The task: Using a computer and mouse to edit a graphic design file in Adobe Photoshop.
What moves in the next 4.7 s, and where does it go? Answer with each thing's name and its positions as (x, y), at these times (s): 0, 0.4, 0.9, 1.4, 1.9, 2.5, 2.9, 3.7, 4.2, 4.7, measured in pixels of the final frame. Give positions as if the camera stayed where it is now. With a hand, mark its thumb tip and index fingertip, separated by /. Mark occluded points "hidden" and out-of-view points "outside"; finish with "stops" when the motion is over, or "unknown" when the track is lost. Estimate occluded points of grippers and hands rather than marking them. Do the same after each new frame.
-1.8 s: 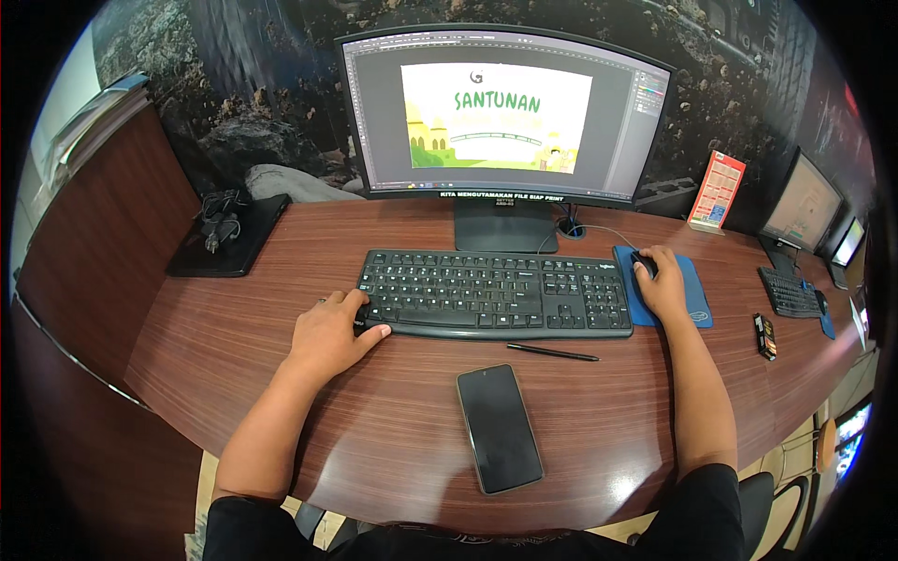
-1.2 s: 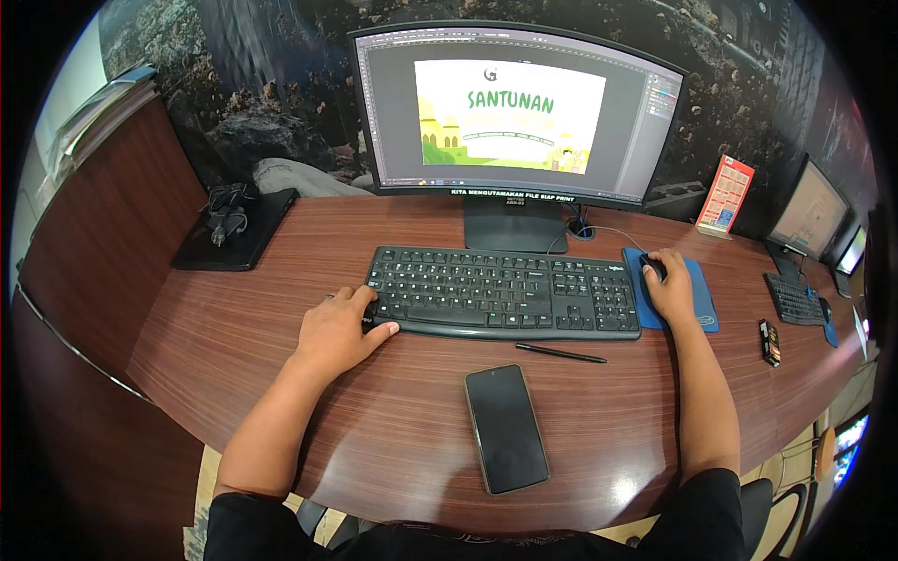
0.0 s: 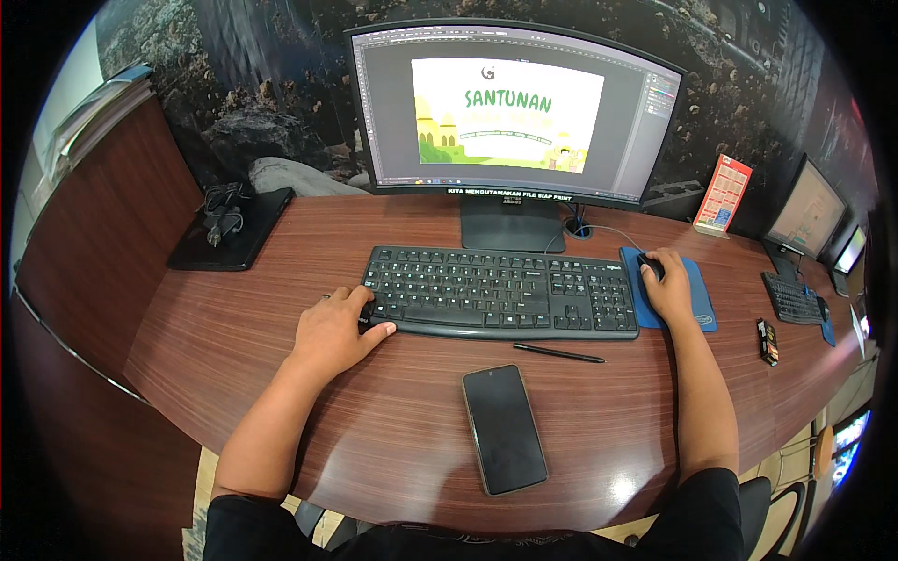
right hand: (646, 268)/(651, 256) (646, 269)/(651, 256) (646, 268)/(650, 257) (646, 268)/(650, 257) (646, 268)/(650, 256) (646, 269)/(650, 257) (646, 269)/(650, 257) (646, 269)/(651, 257) (634, 292)/(643, 248) (646, 268)/(653, 254)

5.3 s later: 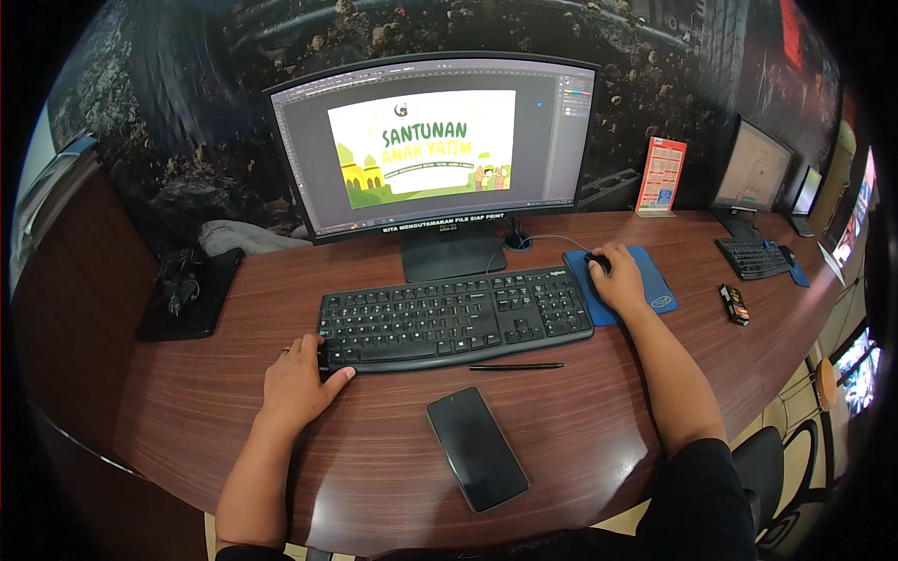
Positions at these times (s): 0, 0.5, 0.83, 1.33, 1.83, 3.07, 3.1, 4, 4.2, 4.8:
left hand: (349, 374)/(316, 345) (350, 371)/(314, 331) (356, 368)/(318, 329) (358, 370)/(317, 331) (357, 371)/(318, 331) (352, 371)/(314, 331) (351, 371)/(314, 331) (351, 370)/(314, 332) (356, 368)/(315, 331) (376, 366)/(360, 334)
right hand: (594, 265)/(596, 252) (594, 265)/(596, 250) (597, 263)/(600, 255) (593, 265)/(595, 255) (593, 265)/(595, 255) (596, 261)/(601, 253) (596, 262)/(601, 253) (596, 262)/(601, 248) (598, 261)/(603, 249) (605, 255)/(611, 241)

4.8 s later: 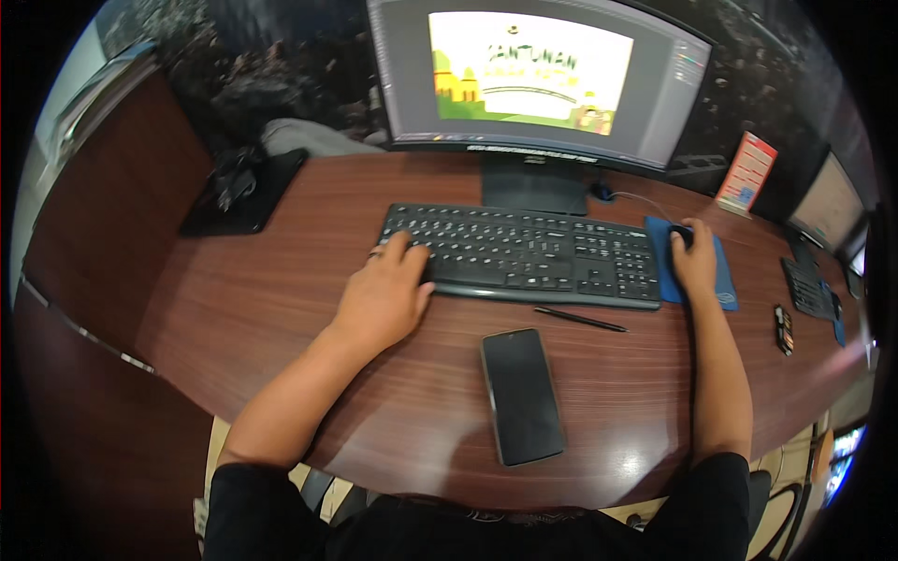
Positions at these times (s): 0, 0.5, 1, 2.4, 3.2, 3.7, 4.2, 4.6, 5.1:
black wired computer mouse: (682, 237) (674, 240) stops
left hand: (429, 291)/(419, 255) (452, 290)/(424, 232) (412, 300)/(373, 261) (409, 302)/(373, 259) (408, 301)/(371, 258) (407, 301)/(371, 257) (413, 301)/(374, 257) stops
right hand: (675, 234)/(684, 222) (668, 237)/(674, 228) (662, 239)/(667, 230) (655, 256)/(664, 222) (666, 240)/(668, 231) stops

